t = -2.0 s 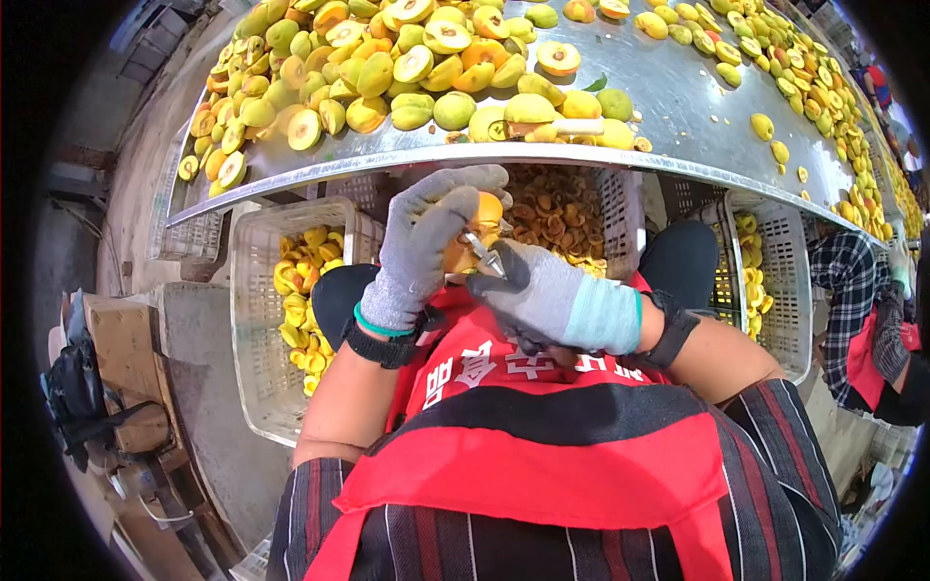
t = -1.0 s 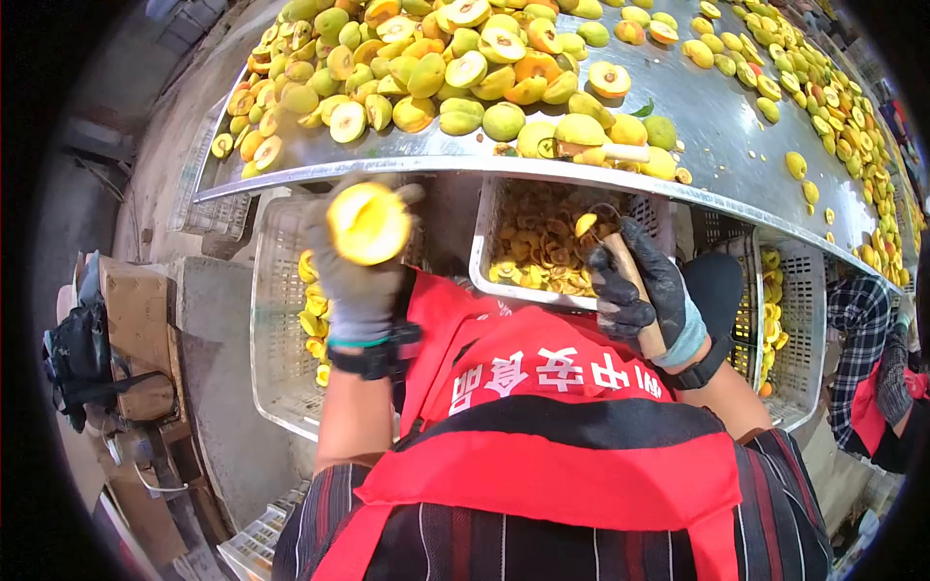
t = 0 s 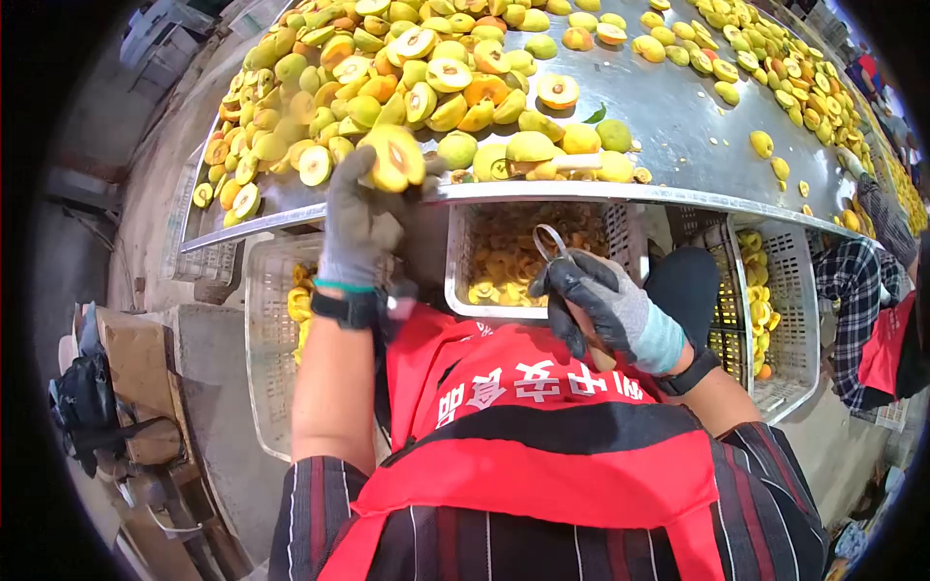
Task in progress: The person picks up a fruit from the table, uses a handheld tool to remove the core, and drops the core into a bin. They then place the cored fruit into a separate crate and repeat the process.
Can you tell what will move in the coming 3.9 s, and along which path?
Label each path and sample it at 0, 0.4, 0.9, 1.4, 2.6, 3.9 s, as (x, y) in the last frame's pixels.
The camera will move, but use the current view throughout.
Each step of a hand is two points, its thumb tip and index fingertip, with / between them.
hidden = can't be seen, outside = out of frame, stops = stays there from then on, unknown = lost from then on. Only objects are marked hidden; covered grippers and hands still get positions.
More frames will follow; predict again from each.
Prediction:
wooden-handled coring tool: (575, 302) (520, 267) (510, 283) (508, 305) (538, 333) (532, 297)
yellow-green peach half: (391, 157) (445, 235) (451, 245) (467, 261) (491, 266) (483, 236)
left hand: (364, 149)/(403, 135) (407, 206)/(453, 189) (437, 232)/(444, 188) (473, 253)/(478, 232) (503, 246)/(516, 236) (467, 211)/(492, 203)
right hand: (563, 269)/(543, 297) (490, 285)/(511, 262) (478, 286)/(488, 279) (488, 316)/(495, 300) (500, 339)/(503, 338) (506, 255)/(498, 288)

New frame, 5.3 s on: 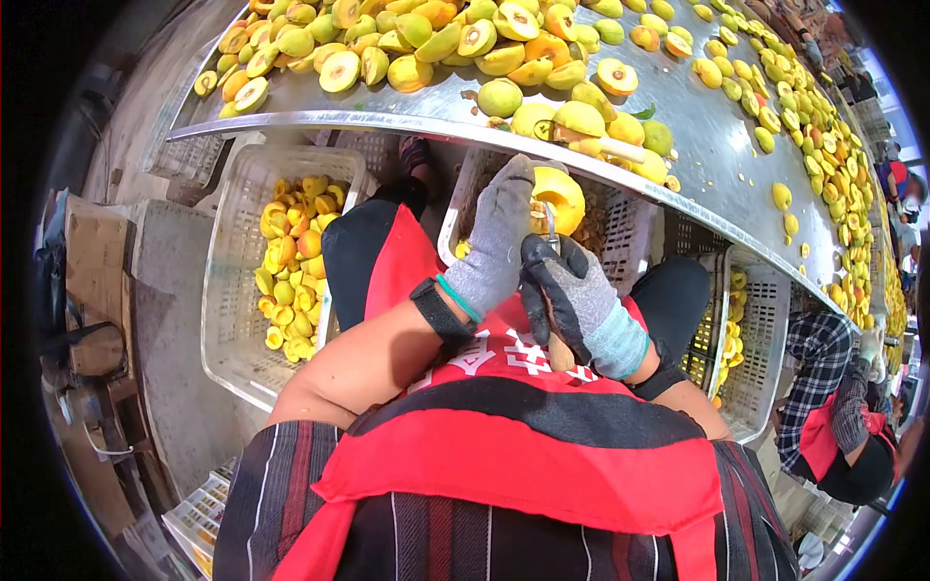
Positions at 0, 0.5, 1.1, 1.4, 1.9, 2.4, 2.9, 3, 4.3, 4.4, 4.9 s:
wooden-handled coring tool: (554, 288) (567, 296) (584, 288) (588, 291) (587, 267) (612, 267) (583, 237) (576, 234) (566, 222) (565, 225) (554, 239)
yellow-green peach half: (552, 200) (560, 209) (560, 204) (506, 180) hidden hidden hidden hidden hidden hidden hidden
green peach half: (500, 97) (500, 97) (500, 97) (500, 97) (500, 97) (496, 68) (512, 160) (517, 165) (518, 174) (518, 172) (527, 178)
left hand: (518, 164)/(552, 167) (546, 192)/(560, 177) (524, 169)/(546, 170) (485, 165)/(496, 155) (482, 107)/(463, 74) (496, 89)/(490, 67) (469, 120)/(531, 114) (480, 126)/(531, 114) (497, 141)/(534, 135) (511, 145)/(537, 136) (533, 167)/(544, 156)
right hand: (529, 246)/(522, 270) (542, 251)/(540, 284) (577, 236)/(560, 270) (583, 241)/(562, 281) (606, 211)/(555, 256) (620, 222)/(579, 255) (563, 213)/(555, 231) (552, 223)/(549, 234) (547, 221)/(565, 208) (540, 225)/(552, 208) (537, 242)/(537, 234)

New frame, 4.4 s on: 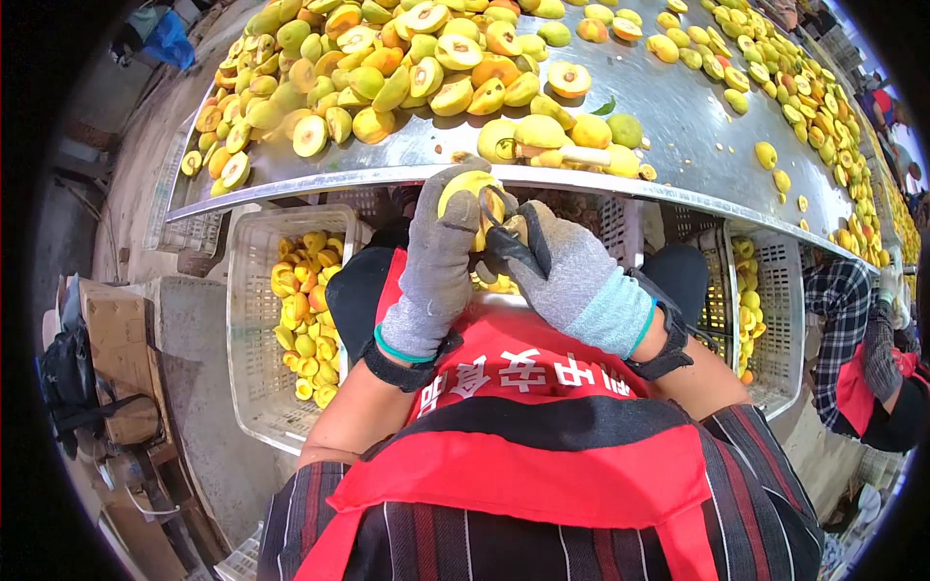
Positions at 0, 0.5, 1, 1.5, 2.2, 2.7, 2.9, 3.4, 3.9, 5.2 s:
wooden-handled coring tool: (526, 247) (519, 261) (533, 260) (543, 292) (518, 267) (540, 290) (544, 303) (538, 309) (522, 272) (517, 279)
green peach half: (471, 208) (486, 208) (488, 203) (502, 244) (489, 216) (507, 230) (504, 227) (491, 237) (490, 206) (476, 209)
left hand: (450, 189)/(481, 169) (483, 200)/(494, 185) (502, 198)/(499, 176) (524, 235)/(521, 228) (510, 211)/(500, 195) (525, 231)/(509, 223) (528, 224)/(517, 205) (512, 236)/(509, 236) (507, 204)/(506, 199) (459, 189)/(478, 178)
right hand: (500, 253)/(512, 233) (500, 269)/(504, 260) (508, 272)/(505, 258) (513, 299)/(520, 282) (502, 271)/(493, 265) (511, 285)/(511, 288) (508, 286)/(509, 294) (508, 310)/(516, 318) (499, 276)/(498, 262) (477, 258)/(482, 268)

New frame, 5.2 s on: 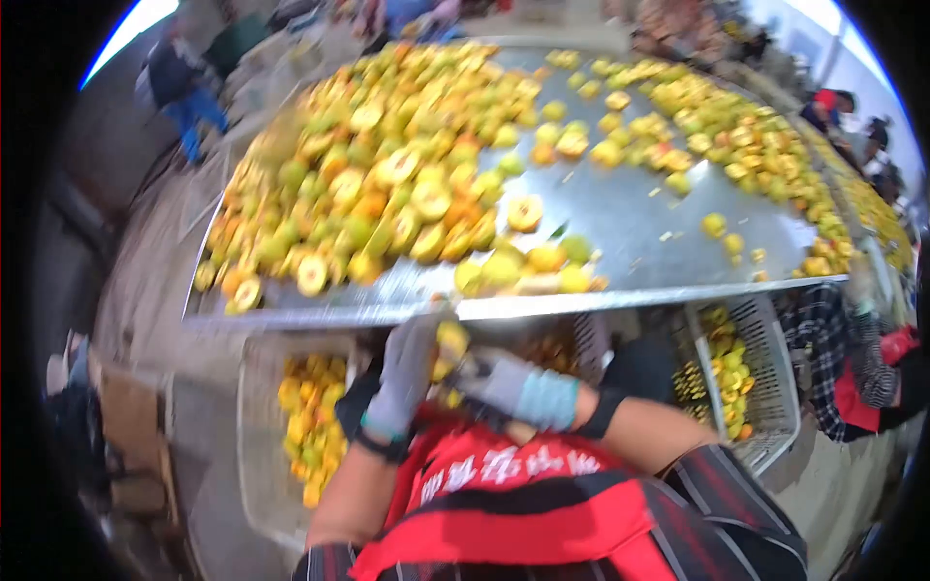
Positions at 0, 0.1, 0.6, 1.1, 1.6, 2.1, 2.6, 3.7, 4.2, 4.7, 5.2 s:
wooden-handled coring tool: (484, 395) (490, 391) (494, 409) (497, 413) (493, 414) (504, 412) (493, 391) (552, 372) (529, 353) (504, 364) (504, 394)
yellow peach half: (471, 276) (471, 276) (471, 276) (471, 276) (471, 276) (471, 276) (471, 276) (474, 279) (428, 293) (443, 324) (455, 333)
left hand: (433, 332)/(448, 321) (444, 334)/(459, 325) (465, 350)/(474, 335) (461, 351)/(468, 331) (462, 350)/(477, 340) (442, 334)/(471, 323) (430, 320)/(461, 311) (476, 293)/(482, 258) (404, 311)/(429, 272) (417, 331)/(436, 292) (453, 346)/(450, 293)
right hand: (451, 382)/(457, 389) (455, 389)/(459, 391) (461, 396)/(466, 417) (468, 404)/(473, 420) (459, 417)/(465, 428) (467, 390)/(478, 414) (464, 404)/(478, 384) (537, 380)/(551, 375) (510, 357)/(513, 358) (479, 357)/(486, 365) (478, 366)/(478, 390)

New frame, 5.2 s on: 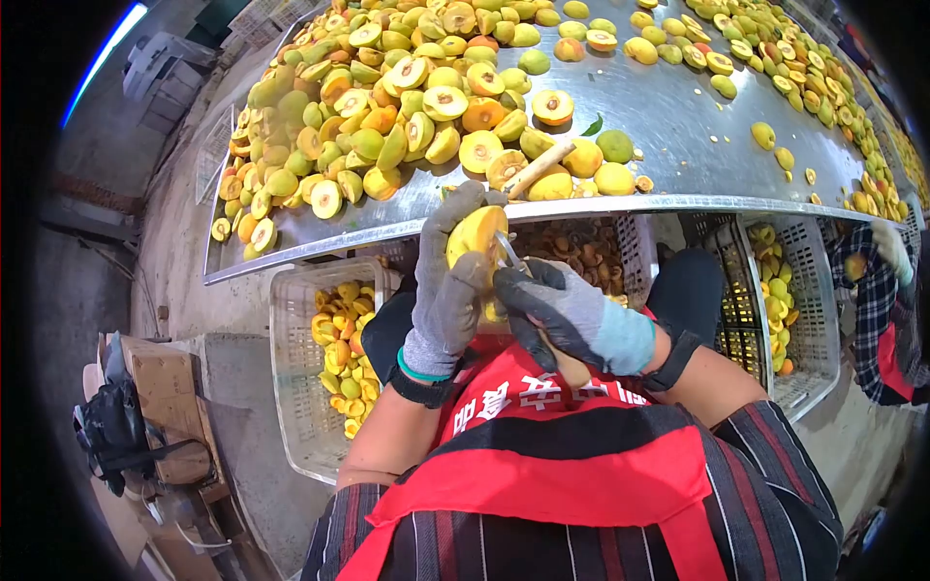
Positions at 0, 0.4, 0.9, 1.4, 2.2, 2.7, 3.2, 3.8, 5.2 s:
wooden-handled coring tool: (538, 312) (523, 300) (529, 320) (517, 297) (531, 317) (581, 300) (584, 306) (562, 290) (533, 330)
yellow peach half: (477, 240) (484, 249) (481, 257) (490, 245) (488, 240) (390, 260) hidden hidden hidden
orange peach half: (382, 182) (382, 182) (382, 182) (382, 182) (382, 182) (382, 182) (384, 175) (409, 191) (480, 270)
left hand: (469, 254)/(466, 192) (474, 236)/(490, 205) (483, 244)/(496, 226) (490, 221)/(508, 214) (439, 206)/(494, 191) (341, 243)/(384, 218) (401, 181)/(375, 165) (377, 200)/(399, 155) (458, 242)/(484, 221)
right hand: (504, 278)/(507, 308) (495, 295)/(504, 308) (497, 329)/(498, 317) (493, 320)/(503, 310) (499, 280)/(498, 317) (580, 244)/(563, 299) (582, 257)/(564, 308) (539, 258)/(530, 284) (496, 286)/(497, 330)

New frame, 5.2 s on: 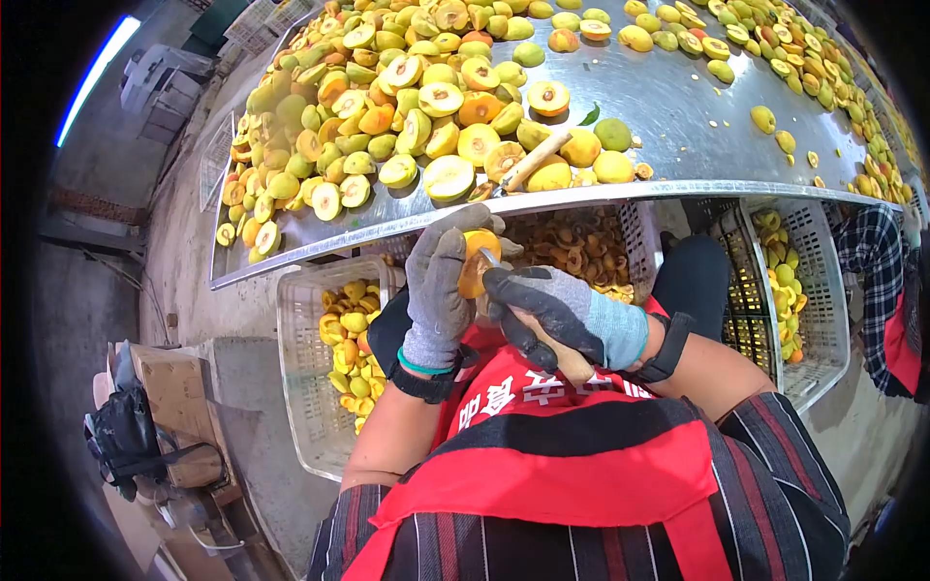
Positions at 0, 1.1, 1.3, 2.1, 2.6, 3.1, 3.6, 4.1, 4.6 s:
wooden-handled coring tool: (532, 320) (536, 313) (536, 310) (539, 317) (561, 323) (583, 275) (588, 270) (560, 221) (541, 254)
orange peach half: (478, 261) (490, 264) (489, 261) (501, 264) (477, 255) (320, 237) hidden hidden hidden
pale yellow peach half: (448, 177) (448, 177) (448, 177) (448, 177) (448, 177) (448, 177) (445, 175) (500, 226) (461, 247)
left hand: (453, 234)/(480, 213) (463, 233)/(494, 216) (461, 234)/(492, 214) (483, 234)/(512, 226) (438, 220)/(480, 215) (293, 232)/(293, 207) (438, 181)/(411, 164) (505, 209)/(498, 184) (463, 272)/(465, 202)
right hand: (492, 277)/(496, 321) (499, 277)/(499, 308) (499, 277)/(501, 310) (507, 278)/(509, 319) (540, 311)/(521, 331) (572, 237)/(555, 267) (578, 231)/(565, 259) (536, 186)/(527, 192) (515, 257)/(522, 252)

